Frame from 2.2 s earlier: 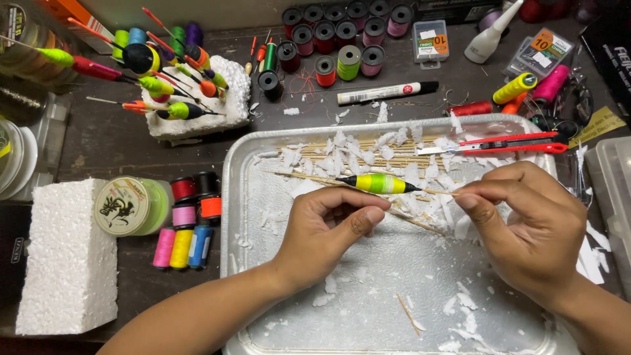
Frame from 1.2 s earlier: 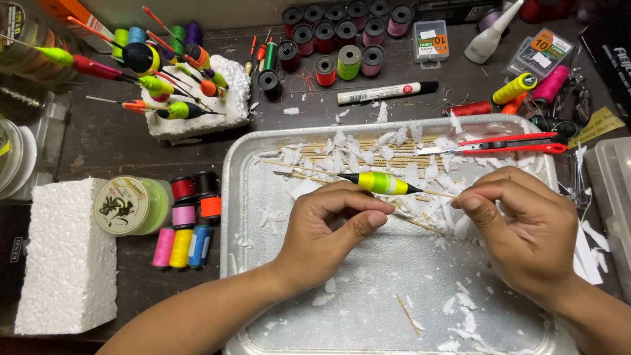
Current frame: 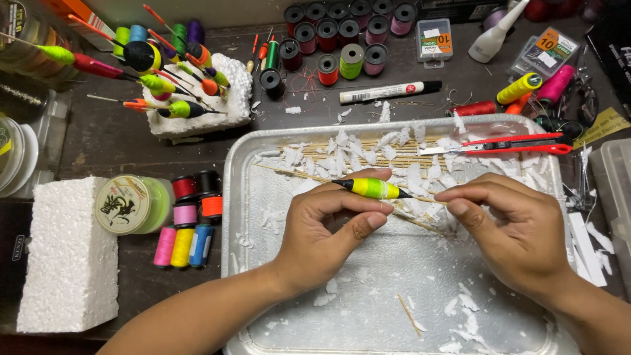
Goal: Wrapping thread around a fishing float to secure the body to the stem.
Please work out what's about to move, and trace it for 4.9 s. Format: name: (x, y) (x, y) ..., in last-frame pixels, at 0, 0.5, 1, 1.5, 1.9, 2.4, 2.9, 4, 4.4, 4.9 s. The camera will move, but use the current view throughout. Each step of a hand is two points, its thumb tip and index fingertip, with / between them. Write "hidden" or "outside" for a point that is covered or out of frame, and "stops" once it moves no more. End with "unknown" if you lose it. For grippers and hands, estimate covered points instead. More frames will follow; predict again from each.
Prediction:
yellow and green fishing float with black tips on a bamboo stem: (373, 188) (369, 184) (405, 232) (409, 241) (409, 243) (401, 224) (366, 185) (373, 183) (371, 186) (371, 190)
left hand: (382, 217)/(388, 209) (380, 212)/(386, 202) (410, 261)/(408, 261) (413, 271)/(413, 269) (413, 272)/(414, 273) (407, 253)/(407, 251) (378, 213)/(383, 206) (386, 218)/(393, 210) stops
right hand: (453, 202)/(442, 198) (442, 209)/(446, 212) (447, 266)/(427, 218) (437, 277)/(417, 231) (436, 276)/(418, 231) (437, 250)/(431, 210) (424, 237)/(431, 219) (442, 211)/(445, 209) (444, 212)/(444, 212) (447, 208)/(447, 213)

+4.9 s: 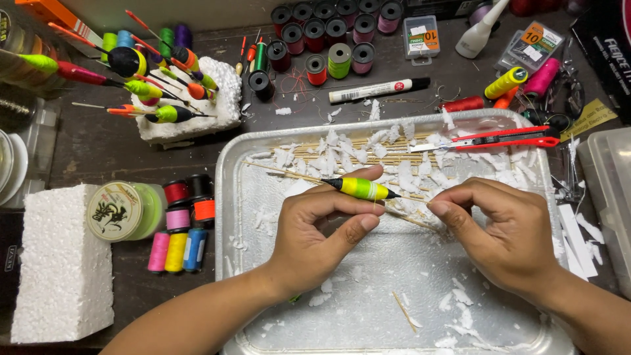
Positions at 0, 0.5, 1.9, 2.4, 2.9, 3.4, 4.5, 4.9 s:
left hand: (376, 220)/(381, 207) (378, 222)/(383, 214) (378, 225)/(383, 215) (381, 227)/(384, 220) (379, 223)/(383, 215) (379, 225)/(383, 215) (381, 229)/(386, 220) (380, 231)/(386, 220)
right hand: (437, 204)/(438, 209) (441, 204)/(440, 211) (452, 205)/(447, 220) (453, 207)/(448, 227) (450, 206)/(436, 220) (445, 201)/(451, 204) (450, 203)/(451, 211) (454, 203)/(450, 216)

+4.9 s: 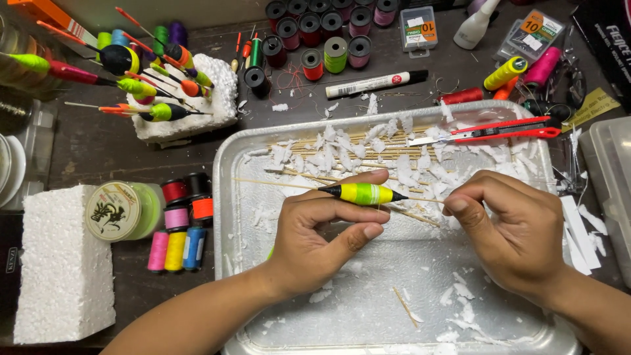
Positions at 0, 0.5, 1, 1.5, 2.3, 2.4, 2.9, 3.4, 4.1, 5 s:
lime green thread spool: (270, 253) (270, 253) (270, 253) (267, 249) (263, 242) (261, 241) (270, 242) (266, 242) (260, 243) (266, 239)
right hand: (453, 197)/(450, 211) (457, 198)/(452, 226) (457, 197)/(456, 228) (440, 203)/(444, 202) (450, 198)/(452, 204) (452, 199)/(454, 205) (455, 199)/(453, 209) (456, 202)/(451, 216) (440, 205)/(446, 193) (459, 200)/(462, 199)

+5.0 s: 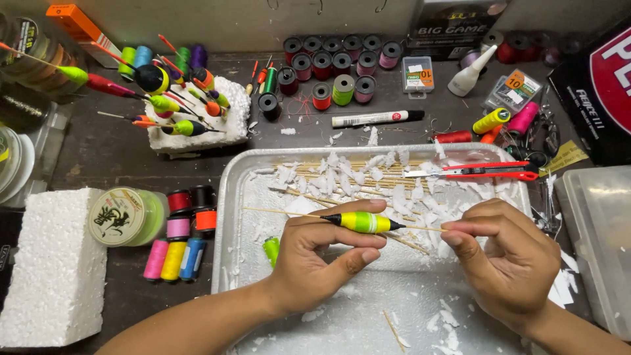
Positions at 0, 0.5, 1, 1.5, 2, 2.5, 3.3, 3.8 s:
lime green thread spool: (272, 251) (274, 247) (274, 258) (273, 265) (270, 274) hidden hidden (300, 325)
right hand: (448, 229)/(451, 229) (450, 229)/(450, 231) (454, 232)/(448, 238) (461, 234)/(452, 248) (463, 233)/(457, 263) (454, 236)/(439, 250) (446, 233)/(445, 235) (451, 236)/(446, 241)

